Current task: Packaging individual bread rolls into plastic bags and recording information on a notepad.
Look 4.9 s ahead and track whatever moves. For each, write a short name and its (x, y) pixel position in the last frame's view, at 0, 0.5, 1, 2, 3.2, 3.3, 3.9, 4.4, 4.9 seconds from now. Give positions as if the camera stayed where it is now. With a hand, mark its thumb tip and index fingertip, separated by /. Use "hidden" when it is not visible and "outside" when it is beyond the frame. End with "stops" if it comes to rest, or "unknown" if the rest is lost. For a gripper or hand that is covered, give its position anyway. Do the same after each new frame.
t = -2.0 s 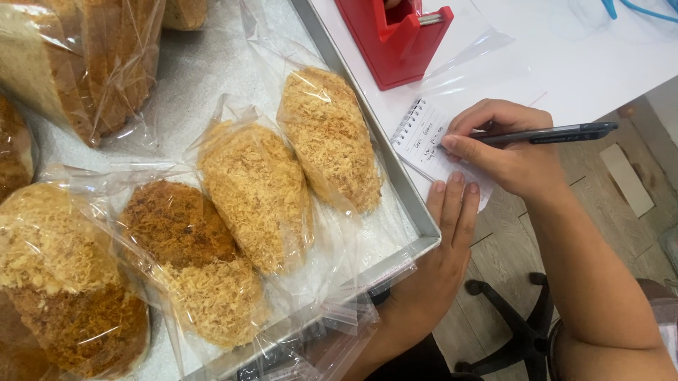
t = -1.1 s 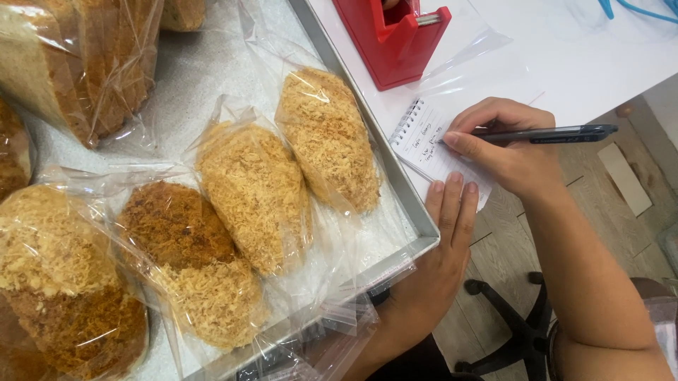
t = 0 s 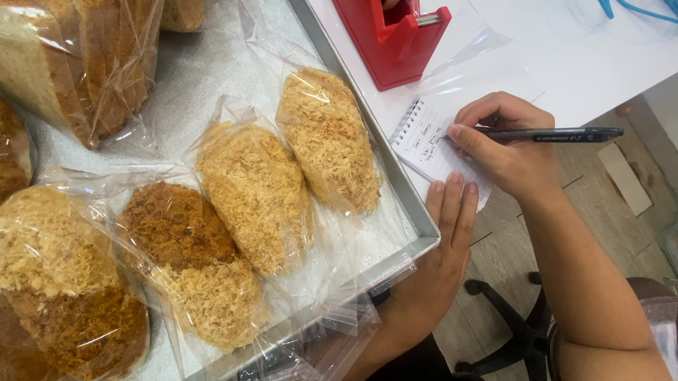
black ballpoint pen: (535, 135) (551, 120) (535, 124) (538, 121) (538, 156) (537, 154) (552, 132) (535, 146) (538, 147)
right hand: (449, 128)/(459, 129) (459, 121)/(470, 121) (452, 122)/(463, 123) (454, 116)/(465, 118) (453, 161)/(463, 162) (453, 158)/(461, 159) (460, 149)/(469, 147) (449, 161)/(456, 160) (450, 158)/(457, 158)

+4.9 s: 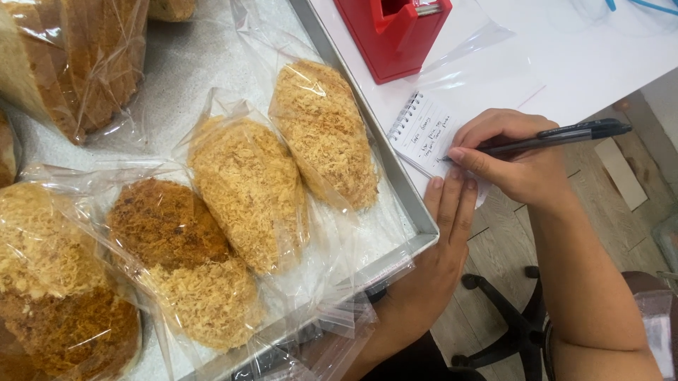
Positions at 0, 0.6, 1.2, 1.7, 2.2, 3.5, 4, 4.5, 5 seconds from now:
black ballpoint pen: (537, 142) (544, 134) (538, 136) (540, 136) (542, 133) (548, 120) (549, 122) (548, 119) (565, 127)
left hand: (464, 233)/(471, 182) (456, 233)/(470, 185) (459, 233)/(470, 183) (460, 233)/(471, 184) (460, 233)/(470, 183) (457, 232)/(470, 185) (462, 234)/(471, 184) (456, 232)/(469, 186) (449, 238)/(461, 191)
right hand: (448, 154)/(454, 154) (458, 144)/(468, 145) (454, 144)/(462, 145) (455, 139)/(462, 141) (457, 134)/(465, 137) (463, 124)/(472, 127) (463, 120)/(474, 123) (464, 115)/(478, 122) (476, 125)/(490, 128)

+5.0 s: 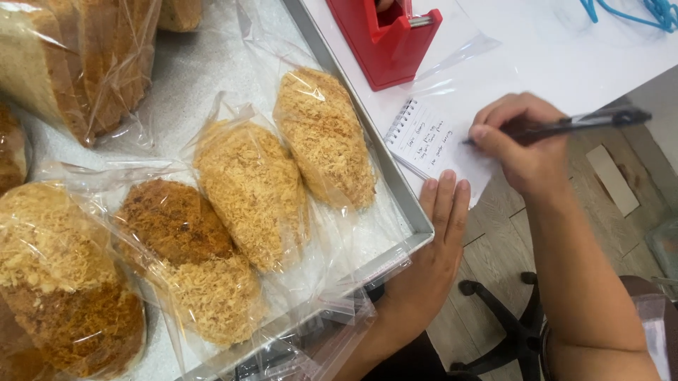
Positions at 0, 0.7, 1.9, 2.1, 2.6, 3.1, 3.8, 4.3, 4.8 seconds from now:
black ballpoint pen: (556, 127) (532, 144) (533, 143) (538, 141) (542, 138) (541, 133) (543, 132) (564, 111) (465, 88)
left hand: (445, 235)/(457, 189) (453, 230)/(464, 179) (448, 231)/(461, 182) (447, 230)/(462, 183) (448, 231)/(463, 183) (450, 230)/(462, 181) (445, 231)/(464, 182) (454, 262)/(476, 207) outside
right hand: (472, 126)/(484, 129) (447, 154)/(457, 156) (445, 149)/(456, 153) (450, 147)/(463, 151) (452, 143)/(465, 145) (452, 137)/(465, 141) (455, 131)/(466, 139) (580, 79)/(505, 109) (497, 85)/(466, 48)

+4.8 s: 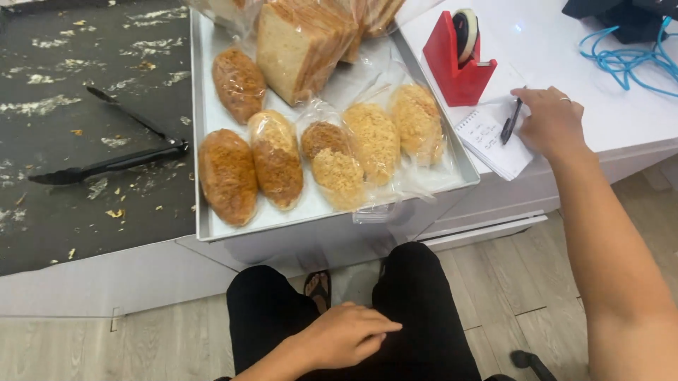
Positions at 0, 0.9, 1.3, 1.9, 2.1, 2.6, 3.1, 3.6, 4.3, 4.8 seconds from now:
black ballpoint pen: (512, 119) (506, 131) (502, 139) (502, 139) (502, 139) hidden hidden hidden hidden hidden
two-tone floss roll in loose plastic bag: (333, 164) (333, 164) (350, 152) (376, 380) outside (372, 350) (383, 339) (375, 338) (371, 353) (367, 372)
left hand: (382, 336)/(402, 329) (307, 324)/(320, 310) (305, 335)/(318, 323) (326, 327)/(384, 334) (335, 337)/(391, 351) (346, 350)/(350, 318) outside/(354, 368) outside outside/(336, 375) (328, 350)/(354, 324)
right hand: (533, 115)/(513, 94) (319, 139)/(364, 141) (342, 100)/(367, 110) (408, 361)/(449, 362) outside (416, 318)/(386, 301) (410, 291)/(373, 287) (409, 290)/(374, 286) (400, 300)/(363, 300) (406, 308)/(372, 302)

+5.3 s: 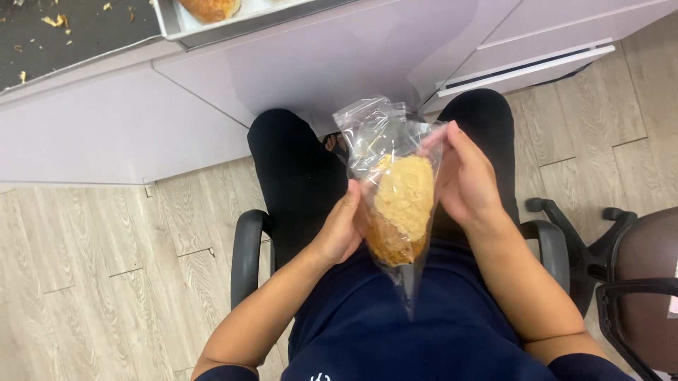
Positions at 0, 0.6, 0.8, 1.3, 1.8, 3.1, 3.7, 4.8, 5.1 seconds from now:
two-tone floss roll in loose plastic bag: (400, 211) (395, 211) (401, 220) (407, 216) (397, 209) (350, 232) (377, 232) (336, 220) (328, 217)
left hand: (354, 178)/(390, 165) (352, 171)/(384, 165) (352, 171)/(393, 167) (355, 177)/(396, 168) (337, 162)/(348, 145) (285, 138)/(292, 103) (322, 172)/(331, 163) (297, 190)/(292, 189) (285, 190)/(279, 177)
right hand: (452, 125)/(432, 140) (444, 135)/(416, 154) (439, 135)/(417, 153) (407, 139)/(389, 129) (424, 177)/(387, 184) (349, 197)/(313, 222) (388, 198)/(349, 215) (342, 189)/(309, 209) (333, 187)/(306, 202)

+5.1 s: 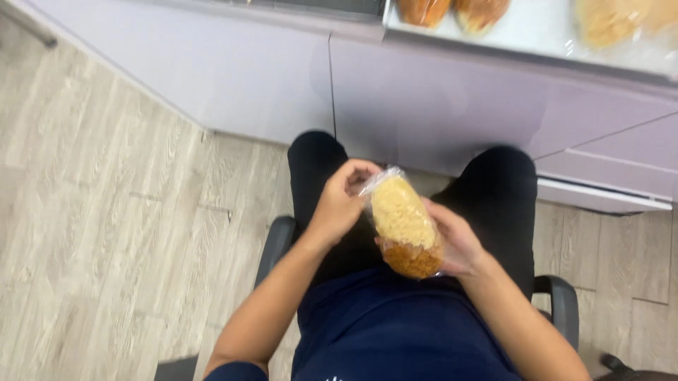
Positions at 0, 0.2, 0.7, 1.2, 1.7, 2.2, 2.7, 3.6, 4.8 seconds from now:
two-tone floss roll in loose plastic bag: (406, 226) (407, 226) (441, 218) (429, 223) (456, 222) (452, 243) (419, 247) (414, 246) (458, 242)
left hand: (384, 187)/(381, 174) (389, 191)/(390, 176) (403, 170)/(424, 167) (409, 179)/(448, 195) (426, 171)/(457, 192) (414, 180)/(431, 174) (380, 184)/(388, 175) (385, 175)/(394, 147) (440, 189)/(444, 186)
right hand: (422, 203)/(389, 205) (421, 201)/(398, 197) (457, 200)/(437, 189) (466, 206)/(456, 206) (481, 210)/(461, 200) (453, 209)/(417, 207) (417, 213)/(387, 220) (428, 209)/(395, 213) (470, 222)/(443, 208)

